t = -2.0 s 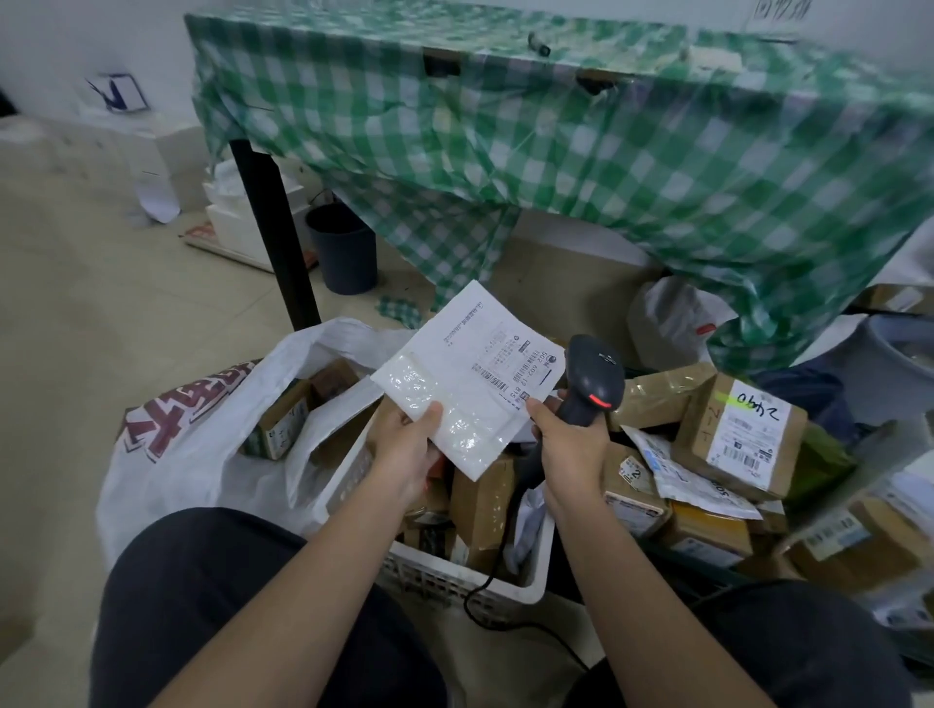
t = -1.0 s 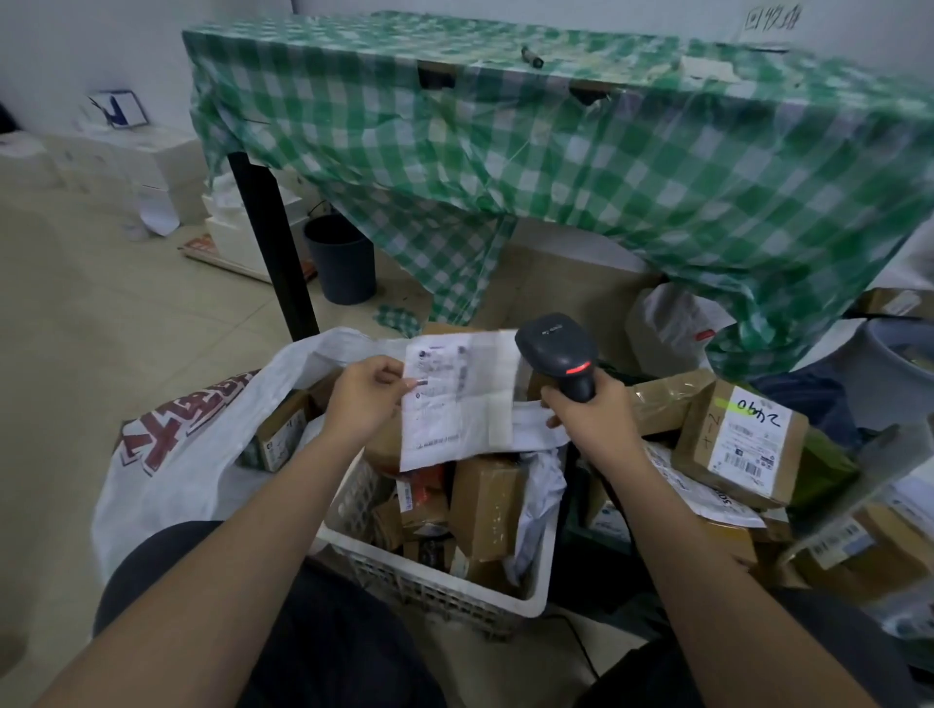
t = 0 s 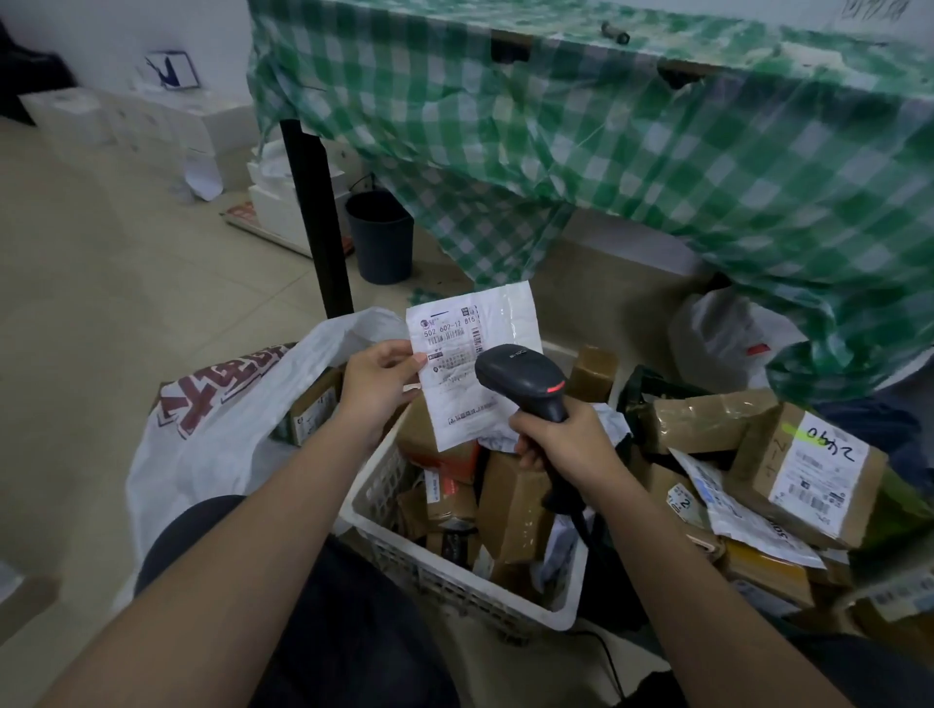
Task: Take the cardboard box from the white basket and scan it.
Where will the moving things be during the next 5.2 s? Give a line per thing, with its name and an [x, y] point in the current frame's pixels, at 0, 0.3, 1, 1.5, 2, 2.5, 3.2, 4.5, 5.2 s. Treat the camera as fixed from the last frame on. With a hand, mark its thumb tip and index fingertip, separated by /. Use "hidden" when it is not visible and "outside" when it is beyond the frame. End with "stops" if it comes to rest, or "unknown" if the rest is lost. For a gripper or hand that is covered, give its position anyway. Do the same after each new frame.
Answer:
black barcode scanner: [527, 385] [463, 344] [490, 361] [622, 403] [664, 406] [652, 390] [626, 380] [568, 416] [501, 359]
flat white envelope: [470, 362] [353, 349] [364, 416] stops
padded pale grey mailer: [601, 425] [601, 425] [601, 425] [557, 423] [590, 395] [554, 382] [534, 415] [488, 394] [386, 359]
left hand: [421, 352]/[422, 348] [315, 322]/[314, 321] [408, 379]/[409, 373] [556, 441]/[555, 411] [572, 426]/[563, 386] [530, 360]/[536, 366] [505, 367]/[463, 327] [487, 375]/[458, 361] [386, 345]/[360, 333]
right hand: [515, 422]/[518, 429] [451, 378]/[455, 381] [479, 388]/[485, 401] [600, 427]/[600, 434] [638, 426]/[638, 437] [617, 401]/[630, 406] [573, 411]/[603, 381] [552, 452]/[555, 470] [481, 392]/[484, 399]

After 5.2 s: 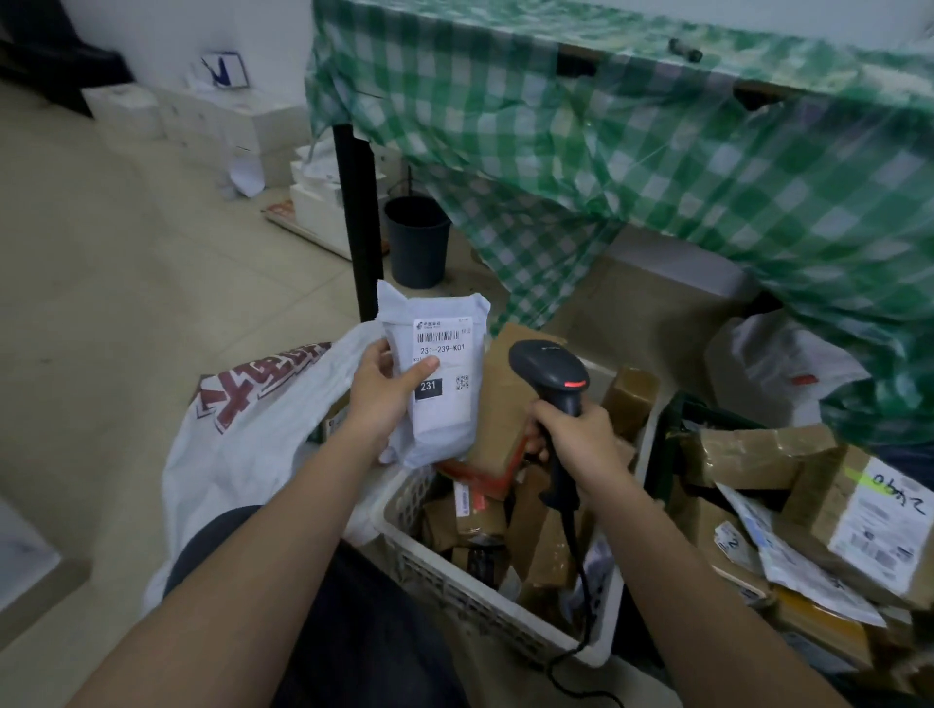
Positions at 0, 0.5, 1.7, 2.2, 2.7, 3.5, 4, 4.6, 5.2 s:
black barcode scanner: [553, 380] [481, 361] [699, 483] [728, 474] [619, 446] [583, 442] [590, 459] [582, 416] [496, 339]
padded pale grey mailer: [436, 372] [367, 388] [355, 419] stops
crumpled pale grey mailer: [594, 569] [594, 569] [597, 529] [598, 435] [525, 452] [511, 436] [509, 434] [493, 401] [406, 311]
left hand: [435, 357]/[407, 343] [390, 390]/[391, 349] [636, 549]/[621, 478] [583, 398]/[604, 391] [439, 449]/[442, 441] [492, 386]/[493, 387] [480, 382]/[493, 384] [450, 353]/[462, 352] [377, 281]/[391, 269]
right hand: [530, 412]/[533, 420] [468, 386]/[466, 393] [670, 501]/[676, 515] [691, 488]/[690, 493] [591, 464]/[595, 462] [579, 470]/[587, 479] [590, 493]/[607, 502] [569, 445]/[577, 457] [488, 367]/[493, 376]

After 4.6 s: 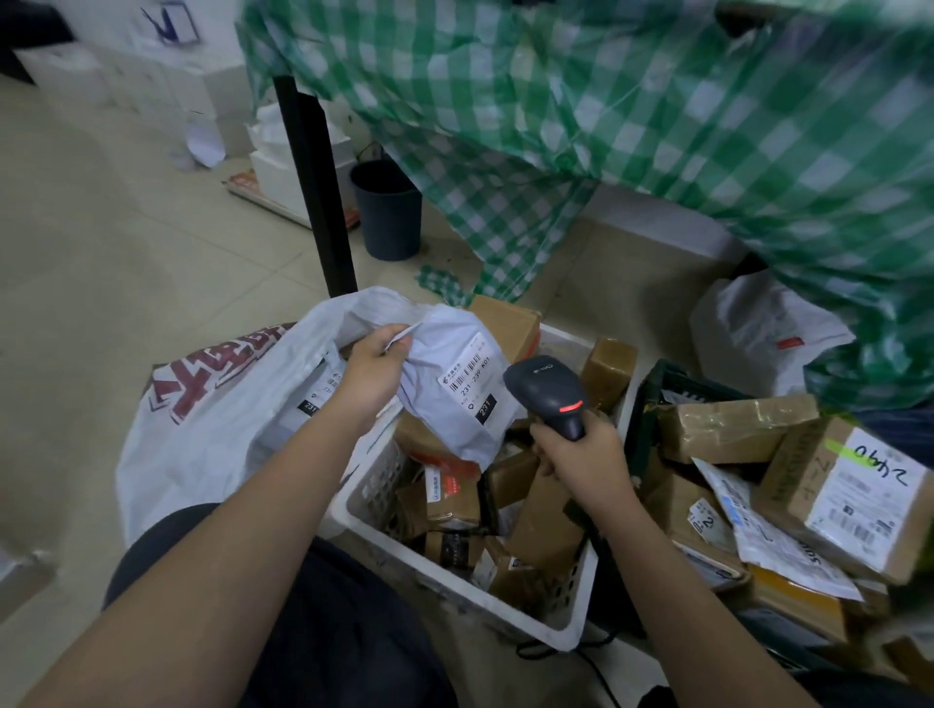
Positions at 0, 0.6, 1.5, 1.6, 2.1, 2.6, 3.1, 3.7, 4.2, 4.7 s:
black barcode scanner: [550, 399] [460, 315] [548, 376] [587, 387] [679, 386] [687, 389] [652, 401] [599, 396] [604, 405] [595, 428]
crumpled pale grey mailer: [458, 382] [363, 287] [381, 363] stops
small squat cardboard box: [575, 420] [575, 420] [575, 420] [575, 420] [584, 421] [584, 419] [532, 392] [513, 414] [525, 440] [499, 413]
left hand: [404, 333]/[418, 332] [324, 255]/[340, 241] [440, 366]/[454, 349] [474, 367]/[485, 350] [597, 421]/[583, 380] [607, 418]/[570, 387] [510, 369]/[465, 361] [492, 408]/[465, 408] [505, 421]/[486, 412] [490, 409]/[453, 396]
right hand: [535, 431]/[545, 443] [451, 346]/[458, 355] [530, 400]/[533, 405] [566, 409]/[566, 413] [652, 403]/[651, 413] [659, 407]/[659, 411] [616, 412]/[619, 419] [557, 403]/[581, 392] [565, 421]/[587, 405] [573, 449]/[581, 452]

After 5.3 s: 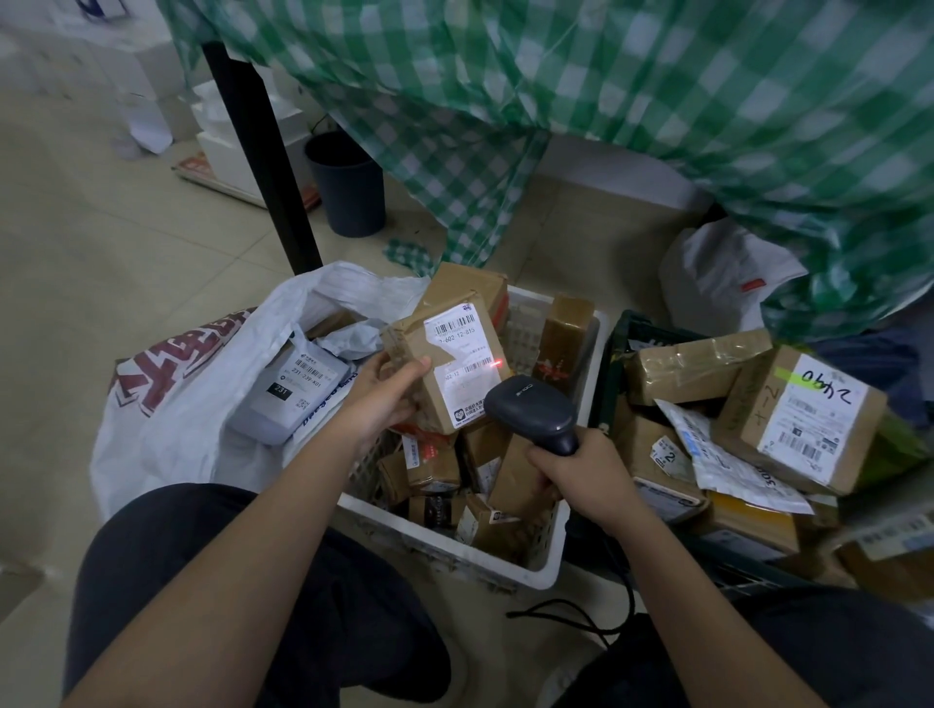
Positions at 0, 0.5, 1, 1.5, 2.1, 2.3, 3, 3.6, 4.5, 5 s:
black barcode scanner: [536, 416] [528, 408] [444, 340] [392, 346] [401, 349] [432, 353] [598, 363] [667, 325] [666, 332] [644, 333]
small squat cardboard box: [451, 363] [440, 365] [317, 320] [294, 397] [260, 406] [263, 415] stops
left hand: [427, 359]/[405, 349] [414, 363]/[391, 351] [304, 306]/[265, 301] [307, 411]/[286, 349] [277, 418]/[274, 386] [316, 370]/[312, 352] [520, 361]/[502, 329] [607, 327]/[573, 295] [592, 335]/[564, 314] [570, 337]/[531, 306]
right hand: [531, 457]/[538, 468] [519, 445]/[523, 456] [435, 377]/[441, 387] [380, 378]/[385, 386] [394, 377]/[398, 384] [421, 379]/[424, 388] [569, 380]/[570, 388] [639, 338]/[641, 341] [639, 342]/[653, 341] [627, 348]/[642, 341]

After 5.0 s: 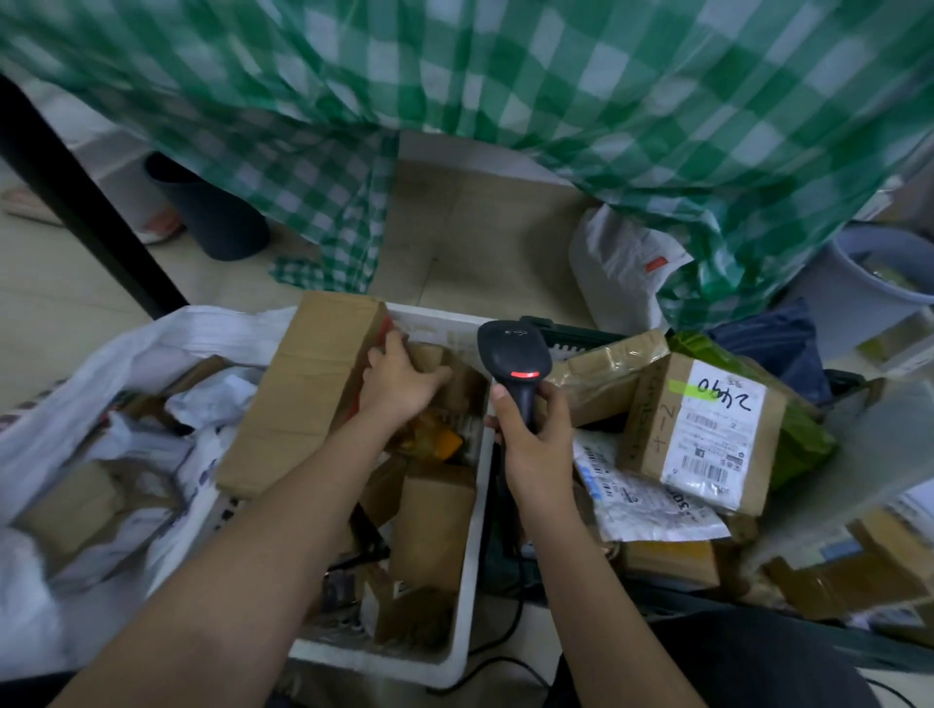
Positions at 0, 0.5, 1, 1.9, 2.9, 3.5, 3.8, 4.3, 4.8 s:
black barcode scanner: [515, 365] [476, 403] [440, 464] [451, 463] [396, 528] [328, 486] [203, 419] [277, 398] [427, 447]
long narrow cardboard box: [442, 380] [309, 402] [355, 479] [369, 460] [327, 461] [237, 436] [22, 388] [130, 444] [120, 451]
left hand: [448, 367]/[402, 335] [260, 446]/[210, 392] [330, 590]/[306, 494] [364, 538]/[307, 496] [259, 561]/[226, 462] [184, 556]/[122, 463] [22, 507]/outside [157, 519]/[131, 468] [332, 487]/[330, 451]
right hand: [496, 388]/[516, 373] [451, 424]/[478, 411] [420, 483]/[443, 472] [433, 481]/[459, 464] [374, 563]/[393, 586] [297, 531]/[325, 534] [190, 454]/[198, 472] [263, 427]/[270, 445] [408, 473]/[414, 481]

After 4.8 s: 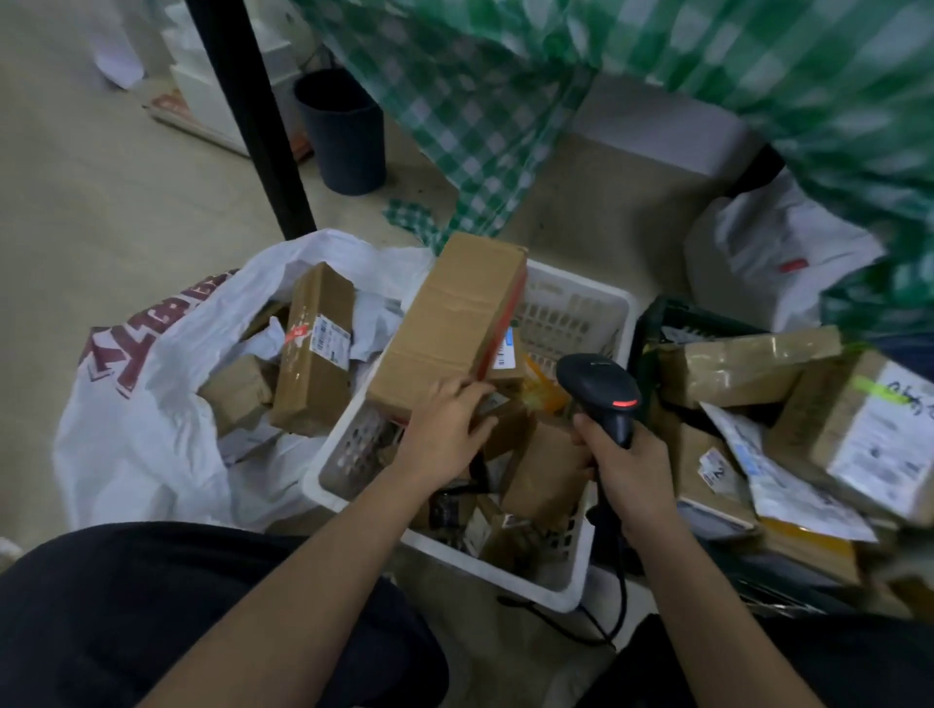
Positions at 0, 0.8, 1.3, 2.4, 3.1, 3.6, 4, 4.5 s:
black barcode scanner: [601, 396] [642, 422] [600, 362] [548, 348] [557, 343] [542, 363] [541, 427] [537, 425]
cardboard box marked 4-2: [547, 473] [559, 469] [468, 352] [463, 319] [442, 398] [435, 394] [447, 394] [430, 394]
left hand: [493, 415]/[490, 383] [568, 486]/[549, 425] [437, 408]/[461, 333] [448, 348]/[422, 315] [398, 315]/[394, 329] [395, 357]/[388, 332] [424, 359]/[413, 326] [406, 352]/[395, 319]
right hand: [580, 415]/[580, 425] [621, 443]/[625, 459] [571, 373]/[576, 383] [510, 363]/[520, 365] [504, 381]/[523, 370] [512, 395]/[525, 399] [534, 470]/[556, 477] [539, 471]/[559, 479]

